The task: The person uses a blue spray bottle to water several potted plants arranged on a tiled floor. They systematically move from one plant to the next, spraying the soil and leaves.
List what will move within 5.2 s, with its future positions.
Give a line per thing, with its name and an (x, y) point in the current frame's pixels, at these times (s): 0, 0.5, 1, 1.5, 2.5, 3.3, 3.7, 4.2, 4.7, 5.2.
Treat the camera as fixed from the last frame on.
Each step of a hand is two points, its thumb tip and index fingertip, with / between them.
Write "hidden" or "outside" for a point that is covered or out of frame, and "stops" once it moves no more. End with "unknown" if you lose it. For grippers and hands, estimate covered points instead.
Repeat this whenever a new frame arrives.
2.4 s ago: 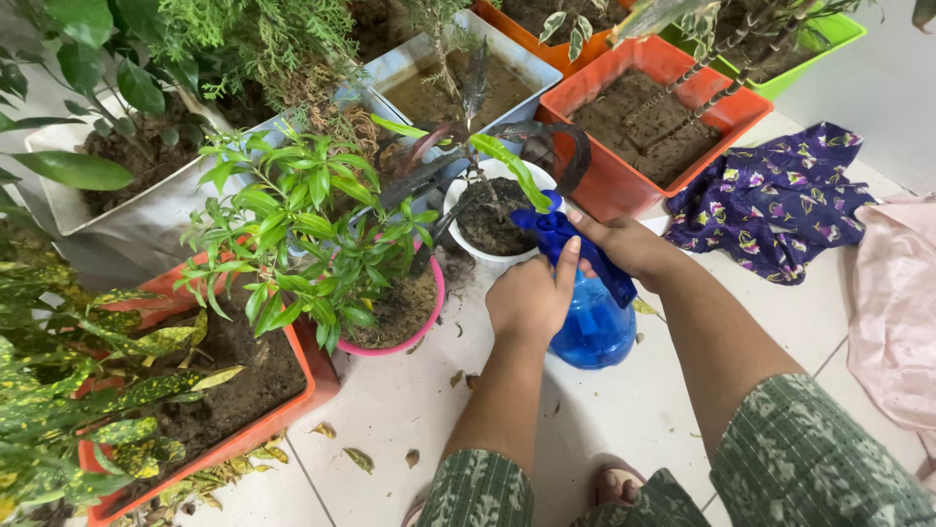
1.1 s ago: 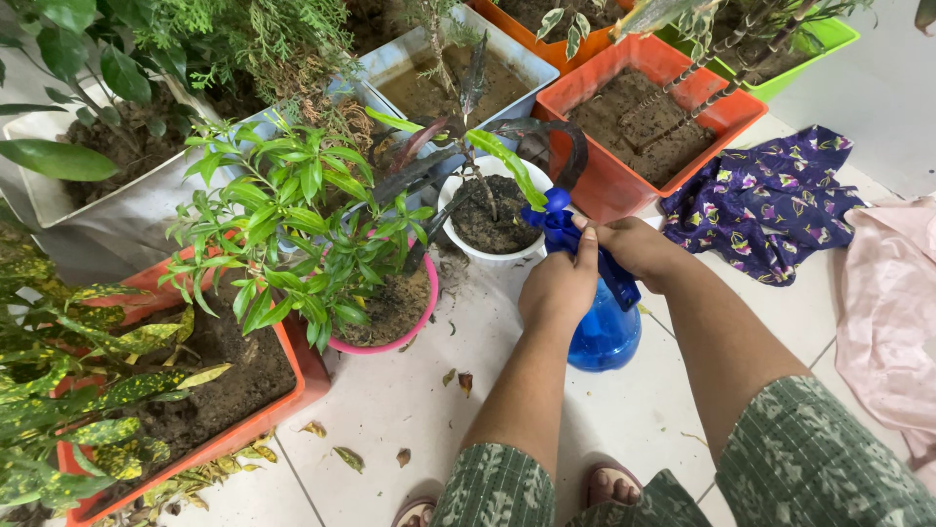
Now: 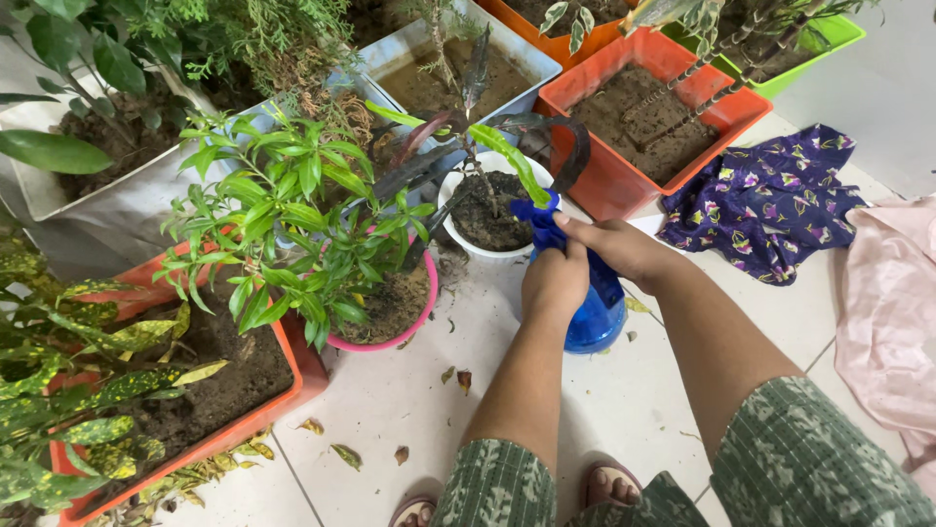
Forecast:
blue spray bottle: (584, 290) (583, 291) (581, 291) (585, 292) (569, 293) (575, 288) (570, 292) (573, 302) stops
left hand: (576, 233)/(570, 269) (575, 229)/(570, 271) (571, 230)/(564, 274) (574, 237)/(564, 277) (584, 244)/(559, 259) (576, 228)/(563, 257) (560, 215)/(559, 251) (550, 229)/(560, 267) (555, 234)/(555, 260) (557, 242)/(557, 269)
right hand: (560, 220)/(573, 243) (563, 217)/(569, 247) (563, 211)/(564, 243) (562, 217)/(562, 248) (555, 222)/(555, 247) (577, 196)/(566, 215) (562, 219)/(569, 232) (552, 224)/(559, 245) stops

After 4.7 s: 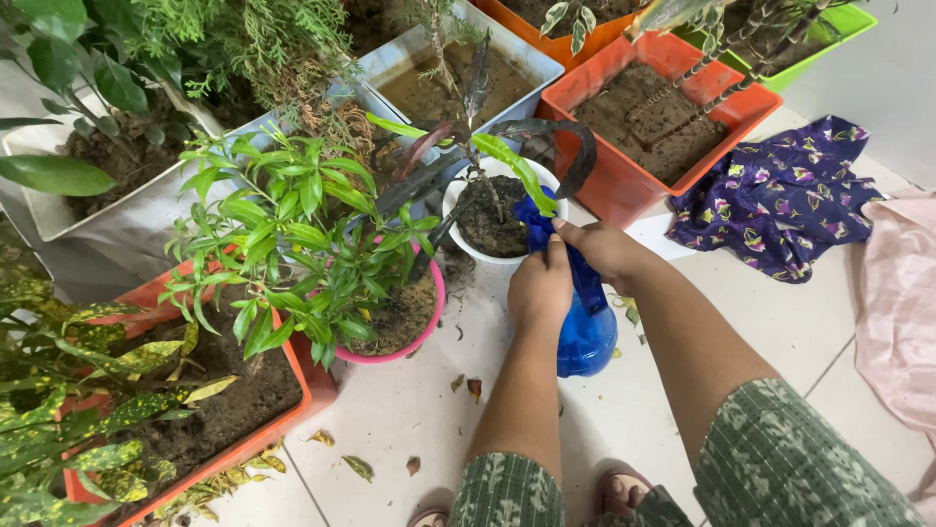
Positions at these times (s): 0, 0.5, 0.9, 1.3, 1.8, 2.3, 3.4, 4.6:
blue spray bottle: (575, 303) (573, 305) (575, 304) (573, 306) (535, 317) (528, 317) (547, 320) (554, 318)
left hand: (557, 237)/(559, 263) (560, 245)/(561, 272) (560, 245)/(563, 273) (557, 233)/(557, 266) (520, 239)/(516, 273) (498, 243)/(502, 278) (539, 251)/(532, 270) (547, 239)/(549, 258)
right hand: (555, 221)/(562, 246) (553, 224)/(558, 252) (559, 217)/(560, 247) (556, 221)/(560, 246) (501, 233)/(511, 253) (477, 236)/(498, 265) (509, 235)/(523, 256) (516, 241)/(550, 256)

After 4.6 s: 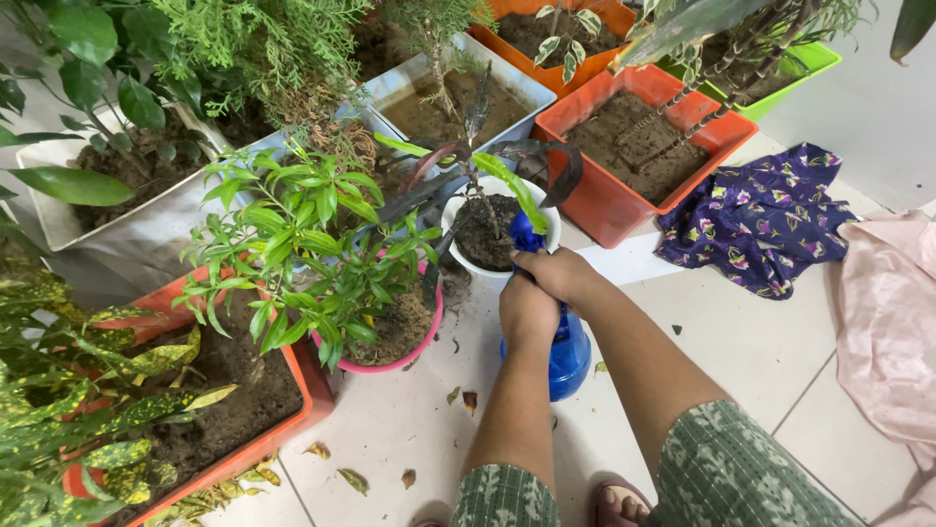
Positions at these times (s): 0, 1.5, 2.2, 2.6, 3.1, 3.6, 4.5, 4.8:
blue spray bottle: (550, 328) (547, 328) (550, 325) (505, 325) (496, 327) stops
left hand: (544, 252)/(545, 271) (542, 267)/(537, 276) (542, 247)/(526, 275) (513, 253)/(509, 274) (513, 249)/(500, 273) (512, 252)/(497, 276) (491, 253)/(482, 281) (490, 248)/(479, 278)
right hand: (514, 254)/(546, 269) (510, 257)/(539, 275) (526, 233)/(554, 241) (494, 268)/(538, 249) (487, 256)/(512, 245) (482, 260)/(507, 247) (467, 262)/(496, 246) (463, 261)/(500, 245)

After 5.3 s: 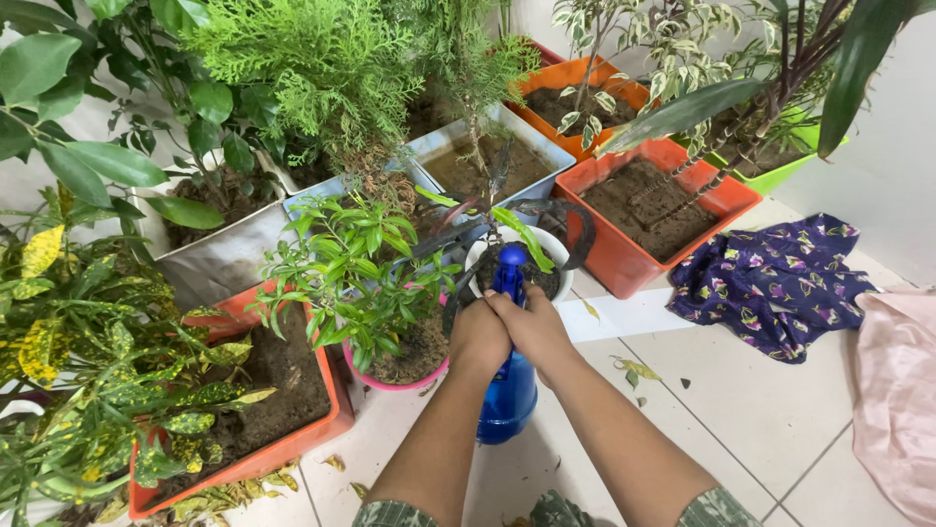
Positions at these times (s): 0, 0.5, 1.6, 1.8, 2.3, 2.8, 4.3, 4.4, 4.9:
right hand: (489, 292)/(521, 284) (491, 294)/(507, 297) (495, 296)/(503, 310) (496, 298)/(510, 305) (496, 296)/(510, 306) (500, 297)/(513, 305) (501, 297)/(524, 294) stops

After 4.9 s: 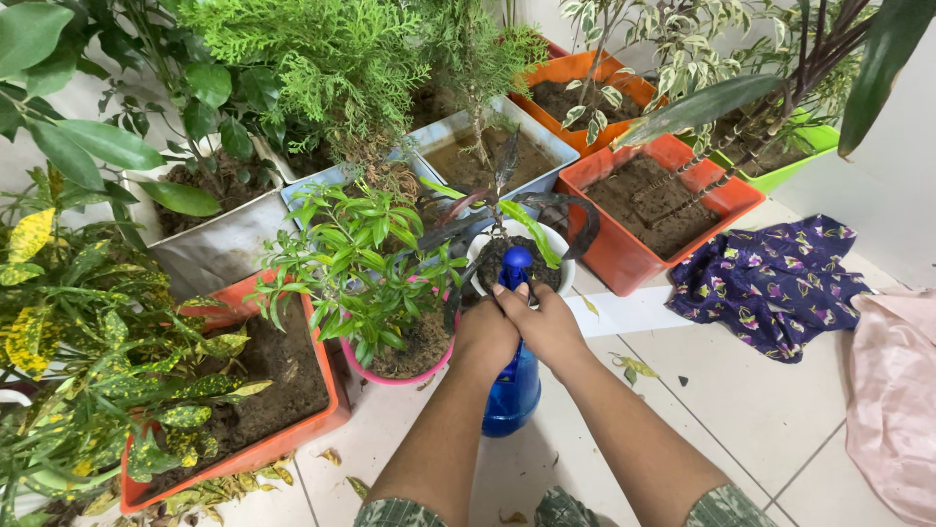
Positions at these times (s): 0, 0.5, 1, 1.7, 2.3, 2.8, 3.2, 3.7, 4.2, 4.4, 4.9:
left hand: (525, 284)/(509, 310) (521, 294)/(503, 310) (522, 295)/(510, 311) (521, 290)/(512, 316) (515, 302)/(507, 318) (517, 299)/(509, 315) (515, 298)/(500, 321) (507, 312)/(502, 317) (518, 297)/(508, 317) stops

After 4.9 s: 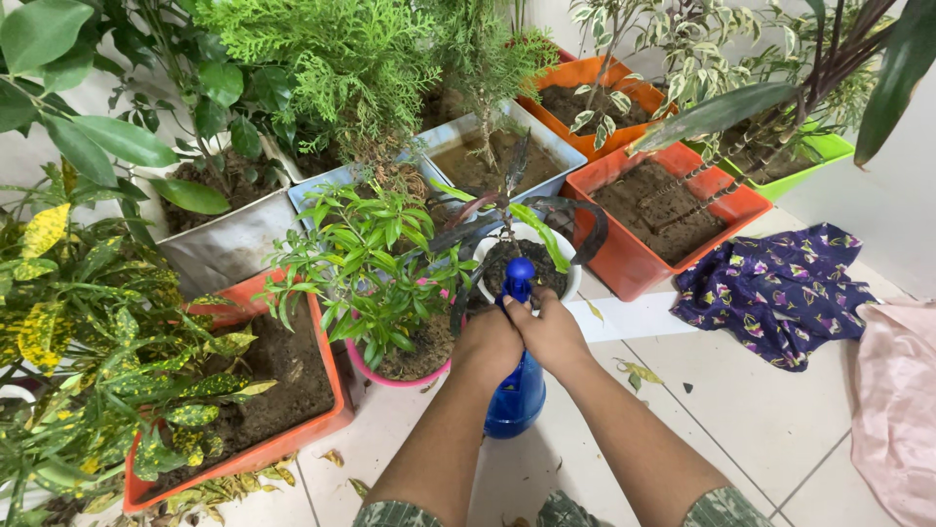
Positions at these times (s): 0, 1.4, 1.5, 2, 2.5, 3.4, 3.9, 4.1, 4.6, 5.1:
blue spray bottle: (516, 366) (515, 364) (515, 365) (513, 364) (516, 362) (554, 220) (526, 175) (509, 164) (534, 180) (542, 157)
left hand: (524, 305)/(509, 324) (524, 299)/(507, 326) (524, 301)/(509, 325) (524, 303)/(509, 321) (525, 304)/(509, 320) (594, 149)/(605, 179) (545, 92)/(571, 128) (540, 82)/(562, 132) (544, 88)/(557, 116) (562, 81)/(572, 105)
right hand: (507, 301)/(539, 289) (505, 294)/(539, 290) (503, 295)/(539, 288) (501, 296)/(537, 286) (503, 297)/(541, 288) (603, 167)/(601, 152) (529, 126)/(551, 104) (517, 115)/(534, 98) (566, 112)/(574, 125) (578, 75)/(569, 104)

